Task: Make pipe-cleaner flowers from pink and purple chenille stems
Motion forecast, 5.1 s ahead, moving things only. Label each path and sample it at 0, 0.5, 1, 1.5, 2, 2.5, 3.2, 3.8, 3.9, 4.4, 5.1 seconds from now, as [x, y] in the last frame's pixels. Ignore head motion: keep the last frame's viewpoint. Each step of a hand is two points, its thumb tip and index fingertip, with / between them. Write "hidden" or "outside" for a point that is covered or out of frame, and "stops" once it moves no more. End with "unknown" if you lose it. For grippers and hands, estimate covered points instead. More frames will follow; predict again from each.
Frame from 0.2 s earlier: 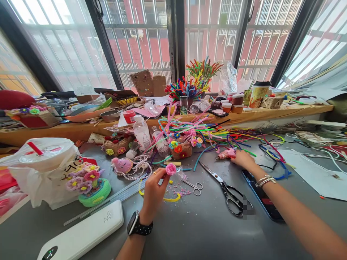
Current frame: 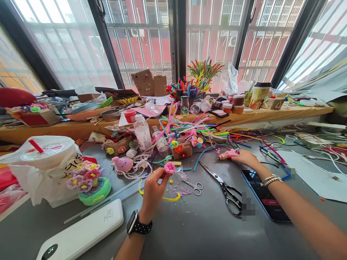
pink pipe-cleaner flower: [170, 168] [170, 168] [160, 169] [187, 176] [188, 178] stops
pink hot glue gun: [229, 154] [232, 149] [225, 148] [217, 158] [218, 159] [217, 161] stops
left hand: [171, 173]/[172, 175] [170, 173]/[172, 173] [165, 174]/[169, 173] [185, 181]/[186, 183] [184, 183]/[185, 186] stops
right hand: [232, 158]/[235, 158] [235, 153]/[240, 155] [226, 157]/[229, 151] [218, 168]/[222, 167] [219, 169]/[223, 162] [220, 171]/[226, 162] stops

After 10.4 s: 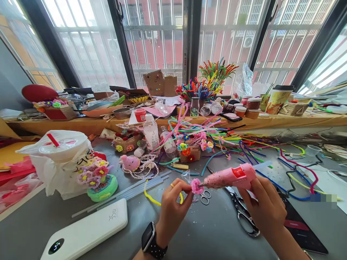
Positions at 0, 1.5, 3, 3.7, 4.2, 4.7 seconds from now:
pink pipe-cleaner flower: [196, 186] [156, 165] [178, 173] [173, 170] stops
pink hot glue gun: [234, 177] [231, 166] [236, 168] stops
left hand: [192, 190]/[192, 195] [160, 171]/[161, 169] [182, 179]/[180, 180] [175, 177]/[176, 178] stops
right hand: [241, 184]/[243, 175] [228, 175]/[235, 167] [250, 177]/[243, 176] [227, 178]/[224, 177] [177, 183]/[176, 186] [179, 181]/[178, 181]

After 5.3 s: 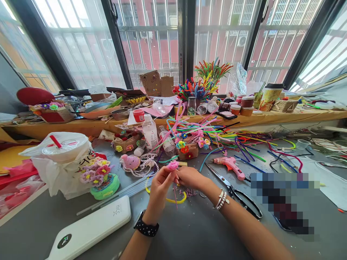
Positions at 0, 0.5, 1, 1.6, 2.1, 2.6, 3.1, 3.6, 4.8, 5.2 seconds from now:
pink pipe-cleaner flower: [172, 165] [170, 167] [168, 168] [164, 167] [168, 168] [165, 167] [169, 168] [171, 168] [177, 167] [189, 175]
small yellow pipe-cleaner ball: hidden [186, 173] [186, 176] [183, 176] [185, 178] [185, 177] [187, 178] [188, 179] [198, 169] [202, 167]
right hand: [179, 181]/[177, 183] [187, 174]/[187, 175] [186, 177]/[186, 177] [188, 185]/[182, 182] [185, 179]/[186, 180] [188, 182]/[190, 182] [188, 179]/[186, 180] [188, 181]/[189, 182] [200, 170]/[199, 172] [205, 170]/[203, 171]

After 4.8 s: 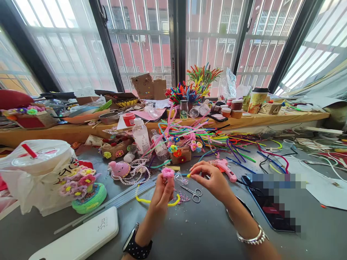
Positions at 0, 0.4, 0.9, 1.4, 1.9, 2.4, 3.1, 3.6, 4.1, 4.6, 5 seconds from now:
pink pipe-cleaner flower: [168, 173] [181, 181] [182, 188] [182, 188] [181, 186] [181, 186] [182, 187] [181, 187] [180, 186] [182, 189] [182, 188]
small yellow pipe-cleaner ball: [189, 176] [191, 175] [185, 185] stops
left hand: [172, 180]/[173, 181] [177, 188]/[182, 188] [177, 192]/[185, 190] [176, 191]/[183, 191] [176, 190]/[182, 192] [176, 190]/[182, 192] [177, 191]/[182, 194] stops
right hand: [192, 176]/[190, 177] [196, 176]/[194, 177] [190, 186]/[187, 185] [189, 187]/[186, 187] [188, 187]/[185, 188] [188, 188]/[185, 184] [189, 186]/[185, 187] [188, 186]/[185, 187] [189, 185]/[186, 184] [188, 186]/[186, 188] [188, 187]/[186, 188]

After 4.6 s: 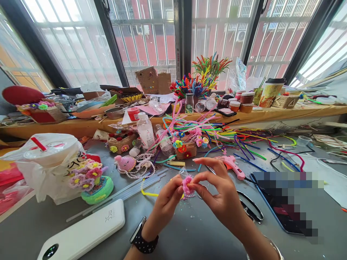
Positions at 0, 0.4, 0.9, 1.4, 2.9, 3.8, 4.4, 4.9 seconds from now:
pink pipe-cleaner flower: [187, 186] [187, 185] [187, 183] [188, 183] [186, 182] [195, 169] [179, 171] [150, 169]
left hand: [183, 188]/[189, 192] [182, 187]/[188, 191] [181, 187]/[188, 189] [182, 187]/[188, 191] [180, 184]/[182, 193] [192, 195]/[194, 189] [172, 180]/[174, 178] [143, 165]/[142, 166]
right hand: [194, 184]/[191, 185] [193, 184]/[192, 185] [196, 181]/[191, 180] [194, 181]/[192, 183] [182, 197]/[179, 185] [192, 175]/[187, 178] [180, 187]/[176, 190] [178, 164]/[177, 164]

